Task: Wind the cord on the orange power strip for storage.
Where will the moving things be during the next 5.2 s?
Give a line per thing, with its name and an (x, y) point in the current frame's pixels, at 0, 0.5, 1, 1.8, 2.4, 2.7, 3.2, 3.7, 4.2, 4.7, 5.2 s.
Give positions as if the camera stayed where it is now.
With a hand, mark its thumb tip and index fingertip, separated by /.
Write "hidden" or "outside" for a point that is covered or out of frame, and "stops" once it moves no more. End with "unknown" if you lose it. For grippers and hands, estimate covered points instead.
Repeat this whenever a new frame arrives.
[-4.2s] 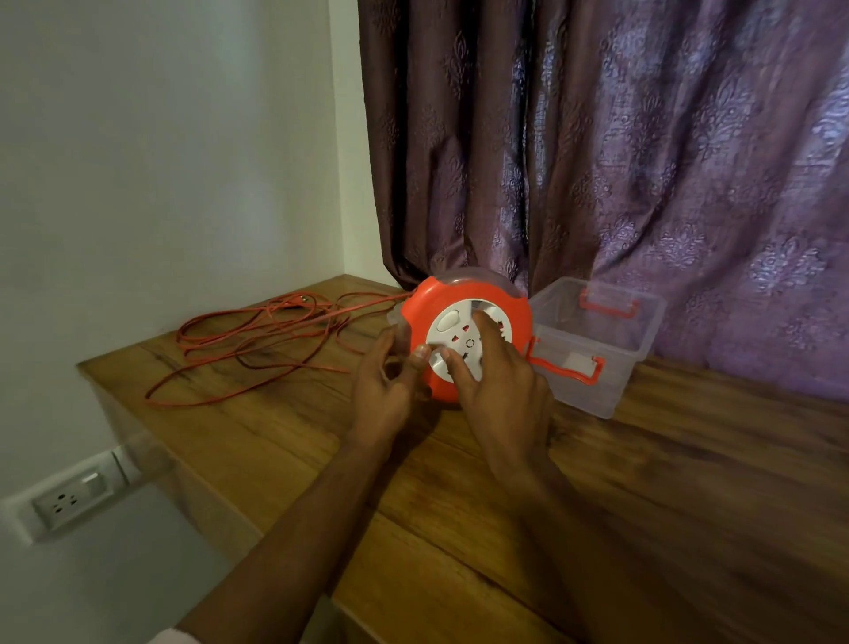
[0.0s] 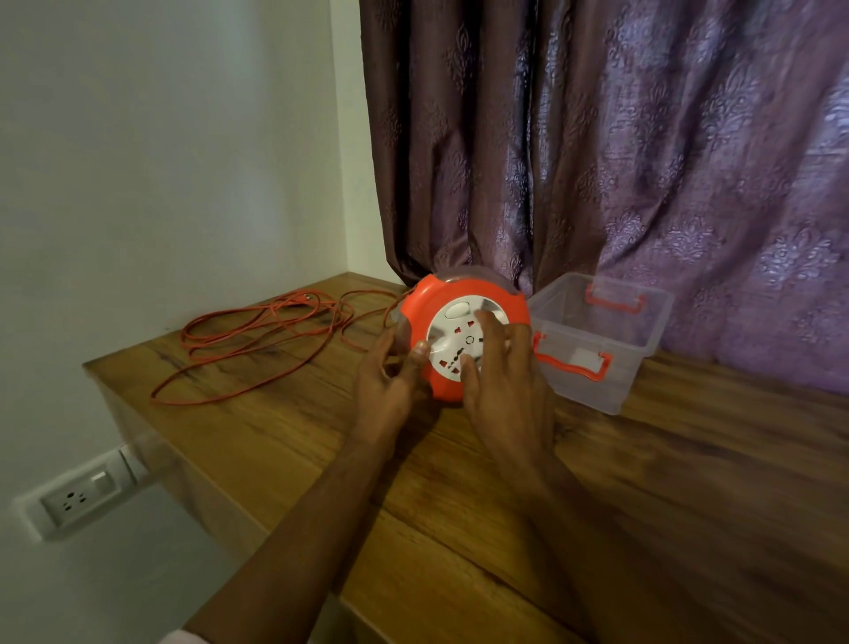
orange and white power strip reel with cord: (464, 336) (467, 338) (467, 342) (455, 328) (462, 338) (458, 337) (463, 322) (495, 258) (510, 197) (520, 187) (565, 147)
left hand: (426, 335)/(414, 314) (427, 336)/(411, 316) (431, 340)/(418, 320) (412, 331)/(401, 312) (419, 337)/(408, 317) (418, 335)/(409, 319) (421, 324)/(421, 307) (443, 267)/(429, 240) (443, 184)/(451, 202) (455, 161)/(467, 170) (493, 124)/(509, 146)
right hand: (468, 360)/(479, 311) (460, 375)/(453, 321) (454, 352)/(488, 310) unknown

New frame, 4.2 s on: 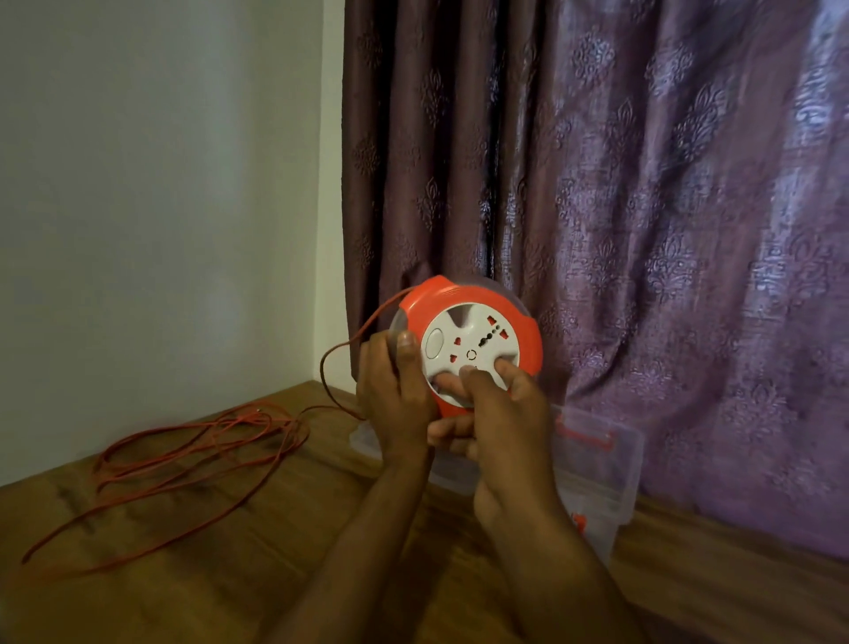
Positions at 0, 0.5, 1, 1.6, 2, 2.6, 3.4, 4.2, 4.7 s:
orange and white power strip reel with cord: (468, 348) (477, 342) (520, 311) (498, 304) (515, 300) (508, 294) (498, 291) (514, 299) (486, 292)
left hand: (399, 332)/(410, 346) (411, 315)/(425, 320) (449, 283)/(466, 301) (433, 280)/(443, 290) (455, 277)/(459, 284) (436, 264)/(449, 277) (426, 263)/(446, 279) (449, 271)/(468, 282) (419, 258)/(431, 253)
right hand: (462, 370)/(491, 343) (468, 361)/(482, 299) (483, 330)/(518, 261) (503, 312)/(531, 279) (524, 328)/(524, 255) (493, 332)/(490, 262) (507, 334)/(498, 253) (494, 298)/(538, 263) (515, 308)/(530, 257)

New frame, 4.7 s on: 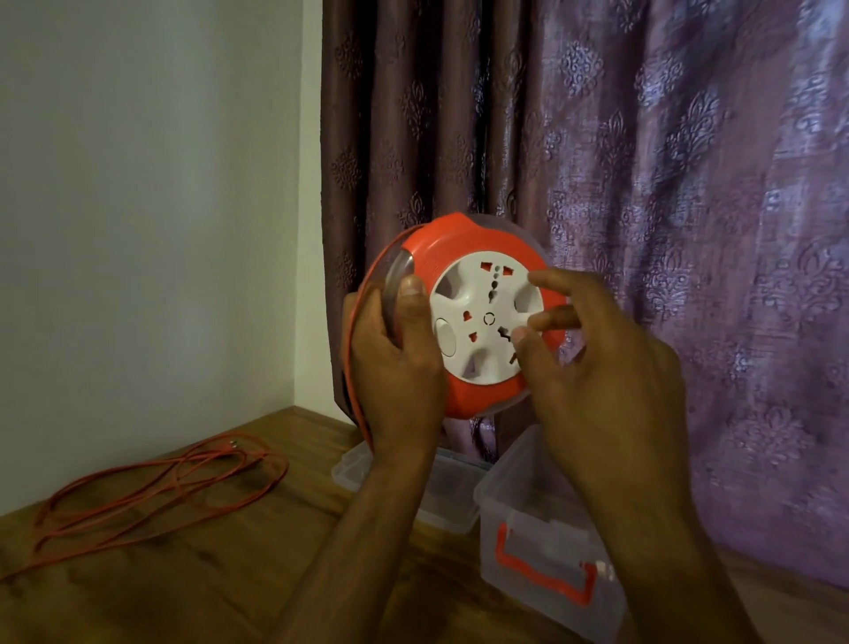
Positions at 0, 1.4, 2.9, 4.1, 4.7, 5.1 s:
orange and white power strip reel with cord: (480, 315) (490, 317) (499, 322) (500, 322) (508, 327) (516, 330)
left hand: (404, 278)/(417, 271) (417, 276)/(428, 285) (424, 279)/(438, 284) (430, 276)/(446, 297) (438, 276)/(453, 292) (450, 278)/(470, 295)
right hand: (515, 334)/(530, 275) (494, 343)/(515, 272) (509, 378)/(472, 288) (508, 364)/(509, 275) (478, 339)/(527, 275) (505, 317)/(546, 296)

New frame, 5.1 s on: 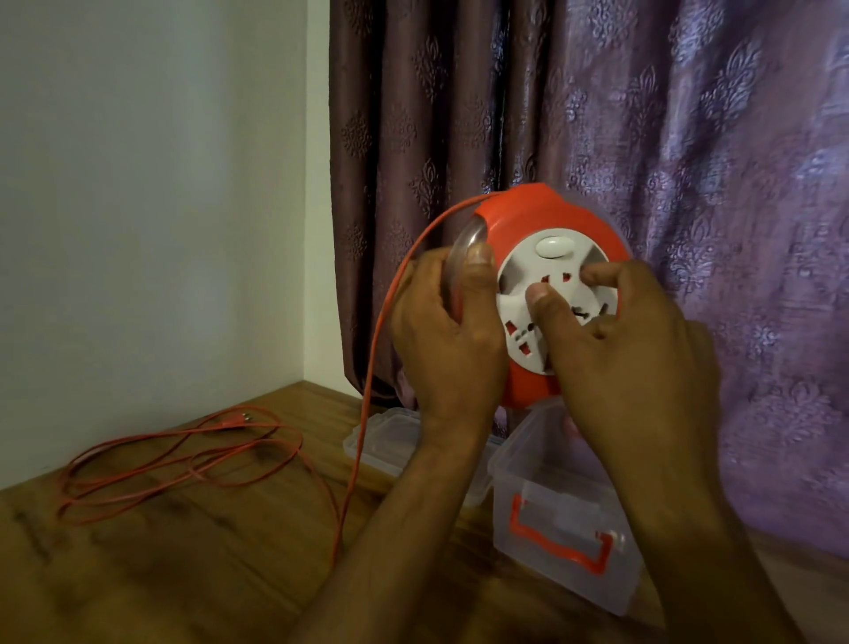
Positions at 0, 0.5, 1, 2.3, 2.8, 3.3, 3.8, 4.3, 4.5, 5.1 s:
orange and white power strip reel with cord: (544, 295) (504, 282) (532, 289) (534, 292) (528, 284) (522, 289) (539, 293) (521, 285) stops
left hand: (474, 239)/(496, 258) (433, 226)/(454, 251) (462, 235)/(478, 256) (467, 236)/(473, 252) (450, 231)/(470, 249) (453, 231)/(463, 250) (471, 232)/(485, 259) (447, 231)/(464, 254) (438, 230)/(461, 257) (446, 229)/(464, 249)
right hand: (535, 280)/(575, 261) (523, 380)/(482, 274) (503, 298)/(558, 233) (501, 297)/(561, 242) (544, 286)/(577, 228) (521, 359)/(491, 262) (520, 290)/(572, 248) (530, 322)/(546, 230) (533, 342)/(500, 252) (521, 340)/(498, 259)

